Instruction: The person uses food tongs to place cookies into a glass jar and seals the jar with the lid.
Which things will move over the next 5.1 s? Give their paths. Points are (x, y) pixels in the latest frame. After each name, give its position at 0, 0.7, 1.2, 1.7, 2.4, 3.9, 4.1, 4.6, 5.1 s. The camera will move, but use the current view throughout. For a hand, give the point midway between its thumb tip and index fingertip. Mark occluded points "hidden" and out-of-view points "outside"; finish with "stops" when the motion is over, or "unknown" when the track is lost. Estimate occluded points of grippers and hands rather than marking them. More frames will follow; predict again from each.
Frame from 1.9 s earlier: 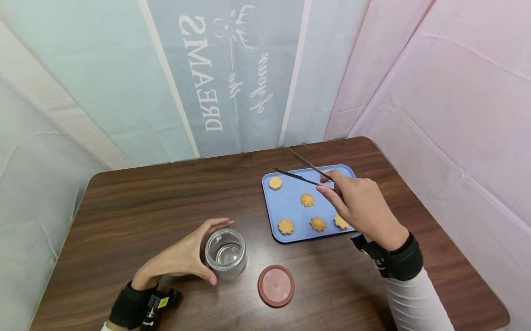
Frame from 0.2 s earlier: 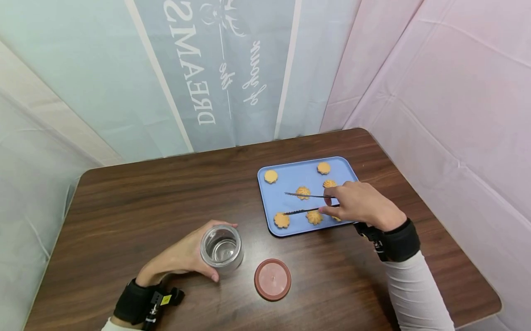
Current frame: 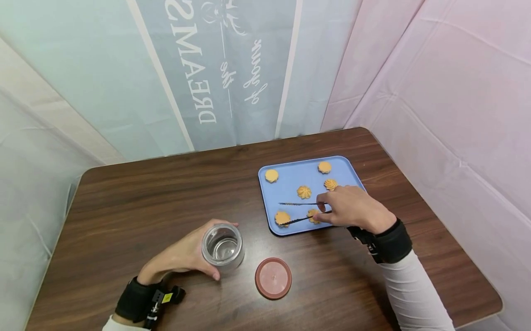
metal food tongs: (314, 211) (311, 215) (311, 214) (311, 212) (311, 202) (259, 229) (257, 230) (258, 229) (260, 225)
flower-shaped cookie: (283, 218) (283, 218) (282, 218) (282, 214) (280, 201) (227, 229) (226, 231) (224, 247) (224, 247)
left hand: (229, 255) (231, 253) (233, 250) (233, 247) (235, 247) (231, 242) stops
right hand: (324, 218) (320, 221) (319, 221) (321, 219) (322, 209) (273, 233) (272, 234) (270, 232) (272, 227)

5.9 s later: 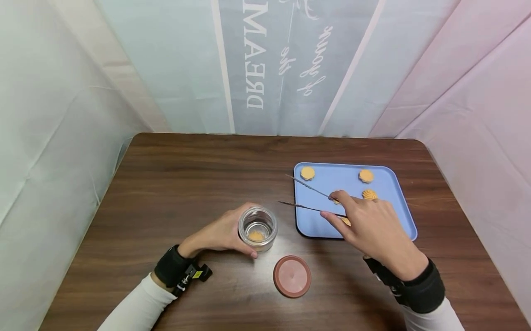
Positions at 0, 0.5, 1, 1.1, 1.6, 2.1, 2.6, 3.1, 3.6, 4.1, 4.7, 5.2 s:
metal food tongs: (320, 201) (322, 200) (330, 192) (332, 192) (335, 189) (332, 187) (330, 187) (329, 187) (329, 186) (334, 184) (335, 184) (328, 198)
pale round cookie: (308, 173) (308, 173) (308, 173) (308, 173) (308, 173) (308, 173) (308, 173) (308, 174) (308, 174) (311, 169) (307, 166) (293, 178)
right hand: (331, 207) (333, 206) (344, 201) (346, 200) (349, 196) (344, 196) (343, 198) (341, 198) (341, 198) (345, 195) (346, 196) (338, 209)

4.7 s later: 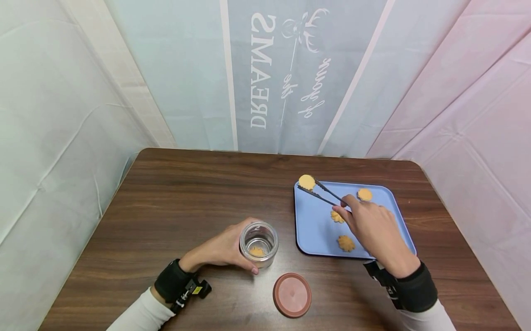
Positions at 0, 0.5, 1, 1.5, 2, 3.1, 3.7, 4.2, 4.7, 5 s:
metal food tongs: (334, 200) (327, 213) (317, 231) (305, 245) (312, 240) (374, 196) (388, 198) (388, 201) (385, 205) (384, 205)
pale round cookie: (307, 182) (294, 193) (279, 215) (266, 233) (266, 244) (264, 252) stops
right hand: (345, 211) (337, 223) (328, 240) (317, 252) (319, 248) (386, 208) (402, 208) (405, 212) (403, 217) (402, 216)

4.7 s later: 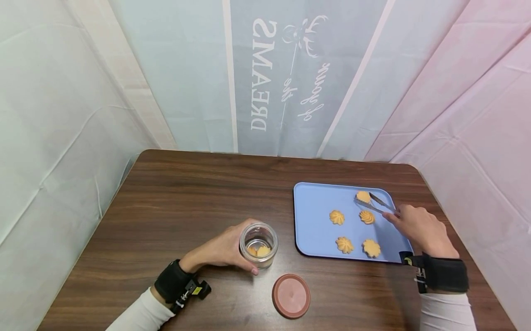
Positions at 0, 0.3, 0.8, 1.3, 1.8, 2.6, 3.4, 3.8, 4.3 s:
metal food tongs: (383, 207) (382, 206) (381, 205) (384, 204) (386, 201) (363, 206) (329, 230) (317, 237) (308, 247)
golden round cookie: (363, 197) (363, 197) (363, 195) (365, 192) (364, 185) (335, 187) (293, 212) (281, 221) (270, 231)
right hand: (401, 219) (400, 217) (396, 218) (399, 214) (401, 211) (377, 218) (343, 239) (329, 245) (320, 254)

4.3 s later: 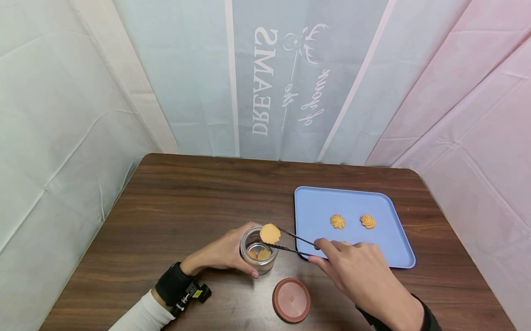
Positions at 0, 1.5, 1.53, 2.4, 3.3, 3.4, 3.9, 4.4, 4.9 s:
metal food tongs: (308, 249) (352, 212) (353, 211) (362, 214) (367, 233) (367, 233) (366, 233) stops
golden round cookie: (270, 234) (258, 243) stops
right hand: (319, 256) (360, 221) (361, 220) (374, 224) (380, 243) (379, 243) (377, 242) (375, 245) (375, 247)

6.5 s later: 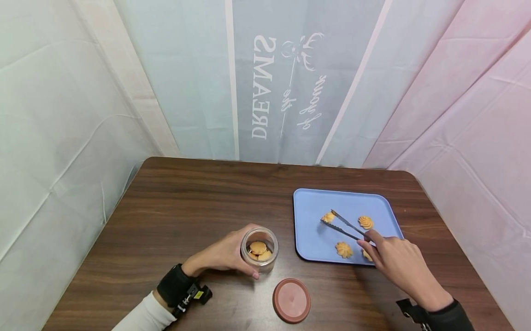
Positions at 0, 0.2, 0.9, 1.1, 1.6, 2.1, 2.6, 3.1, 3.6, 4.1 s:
metal food tongs: (358, 235) (359, 235) (352, 234) (347, 236) (327, 241) (310, 247) (305, 252) (308, 249) (320, 246) (335, 245)
swirled star cookie: (329, 217) (327, 217) (316, 215) (309, 215) (287, 224) (270, 234) (262, 250) stops
right hand: (369, 244) (369, 245) (361, 241) (356, 243) (338, 250) (322, 256) (315, 259) (318, 256) (330, 252) (343, 253)

